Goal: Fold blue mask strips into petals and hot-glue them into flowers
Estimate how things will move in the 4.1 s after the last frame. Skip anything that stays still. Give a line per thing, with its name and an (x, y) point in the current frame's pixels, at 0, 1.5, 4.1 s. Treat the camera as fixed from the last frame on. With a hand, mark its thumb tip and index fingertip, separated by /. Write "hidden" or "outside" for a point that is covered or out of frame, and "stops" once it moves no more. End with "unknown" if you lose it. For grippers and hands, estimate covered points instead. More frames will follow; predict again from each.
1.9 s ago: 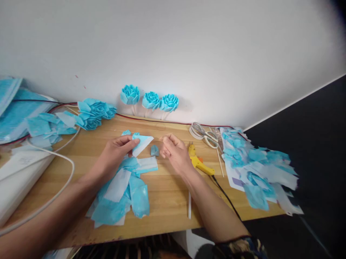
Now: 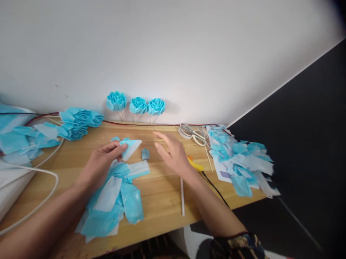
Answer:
yellow hot glue gun: (194, 165) (162, 160) (170, 157)
left hand: (126, 144)/(119, 159) (126, 144)/(127, 153) unknown
right hand: (157, 143)/(152, 133) (157, 167)/(155, 146) (164, 163)/(162, 145)

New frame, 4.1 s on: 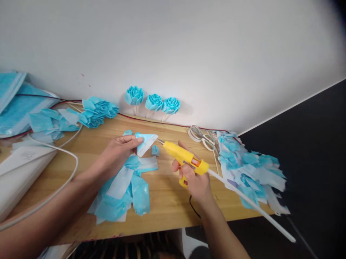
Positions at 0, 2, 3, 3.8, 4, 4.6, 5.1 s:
yellow hot glue gun: (185, 157) (190, 163) (198, 164) stops
blue mask petal: hidden hidden (140, 136) (146, 137) stops
right hand: (178, 162)/(176, 144) (187, 169)/(184, 148) (153, 148)/(142, 143) (149, 145)/(146, 146) (150, 145)/(149, 146) (152, 145)/(152, 147) (150, 145)/(155, 142)

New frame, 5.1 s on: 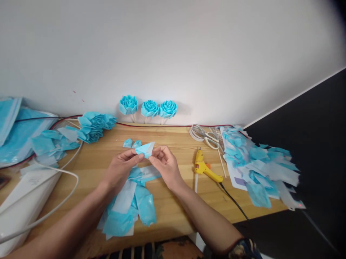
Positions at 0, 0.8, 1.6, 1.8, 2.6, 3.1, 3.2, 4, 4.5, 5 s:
blue mask petal: (145, 150) (148, 152) (146, 153) (147, 154) (151, 158) (151, 158) (150, 158) (145, 158) (144, 156) (142, 155)
left hand: (146, 154)/(144, 155) (148, 157)/(146, 156) (150, 158)/(150, 155) (149, 159)/(151, 154) (151, 165)/(146, 169) (149, 162)/(147, 167) (149, 161)/(146, 167) (147, 158)/(144, 165) (147, 158)/(145, 162) (147, 157)/(147, 159)
right hand: (149, 157)/(154, 152) (150, 159)/(156, 136) (151, 160)/(154, 137) (159, 152)/(159, 135) (153, 158)/(155, 137) (153, 158)/(155, 138) (153, 158)/(155, 137) (163, 155)/(156, 140) (161, 157)/(156, 141) (158, 163)/(157, 141)

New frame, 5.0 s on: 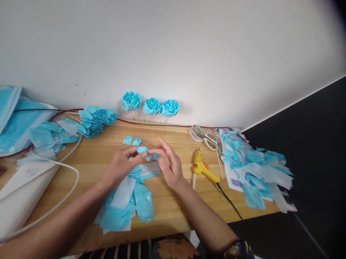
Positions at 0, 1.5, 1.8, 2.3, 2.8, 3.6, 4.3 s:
blue mask petal: (143, 151) (146, 158) (148, 159) (153, 154) (151, 158) (166, 156) hidden
left hand: (148, 154)/(147, 156) (149, 161)/(145, 166) (150, 162)/(142, 168) (153, 163)/(147, 167) (150, 162)/(142, 171) (156, 159)/(156, 160) (145, 159)/(146, 160)
right hand: (159, 160)/(159, 138) (155, 157)/(153, 139) (152, 158)/(150, 142) (158, 151)/(159, 135) (155, 155)/(155, 137) (154, 155)/(153, 140) (165, 155)/(148, 150)

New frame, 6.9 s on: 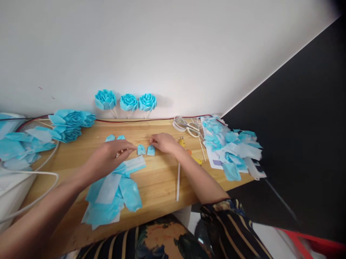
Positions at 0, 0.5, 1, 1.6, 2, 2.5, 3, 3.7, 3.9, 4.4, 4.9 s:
yellow hot glue gun: (187, 151) (187, 151) (187, 151) (187, 151) (187, 151) (187, 151) (187, 151) (187, 151) (179, 151) (180, 139) (129, 133)
blue mask petal: (151, 150) (147, 148) (131, 144) (137, 132) (150, 136) (129, 141) (120, 132) (114, 138) (113, 138) (114, 141) (116, 141)
blue mask petal: (110, 138) (110, 138) (110, 138) (110, 138) (124, 139) (127, 139) stops
blue mask petal: (121, 137) (121, 137) (121, 137) (121, 137) (130, 136) (132, 135) stops
left hand: (133, 149)/(137, 151) (138, 150)/(141, 147) (130, 148)/(125, 157) (100, 129)/(106, 129) (120, 133)/(122, 129) (132, 132)/(131, 140) (122, 126)/(119, 133) (114, 133)/(110, 129) (114, 132)/(111, 136) (116, 137)/(116, 139) (117, 138)/(116, 144)
right hand: (153, 143)/(151, 144) (152, 140)/(151, 142) (147, 133)/(140, 125) (142, 136)/(139, 119) (154, 139)/(150, 126) (135, 142)/(131, 123) (133, 144)/(133, 129) (193, 163)/(183, 149) (192, 161)/(181, 147) (181, 144)/(181, 132) (135, 137)/(136, 141)

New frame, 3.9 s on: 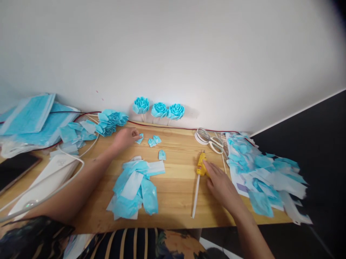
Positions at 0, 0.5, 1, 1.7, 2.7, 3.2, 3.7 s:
yellow hot glue gun: (202, 165) (206, 155) (160, 136) (159, 134) (152, 139) (149, 141) (151, 143)
left hand: (142, 134)/(138, 137) (142, 139)/(142, 141) (143, 139)/(141, 145) (134, 149)/(137, 150) (134, 150)/(138, 150) unknown
right hand: (213, 179)/(203, 161) (205, 159)/(206, 146) (162, 143)/(161, 147) (164, 142)/(161, 145) unknown

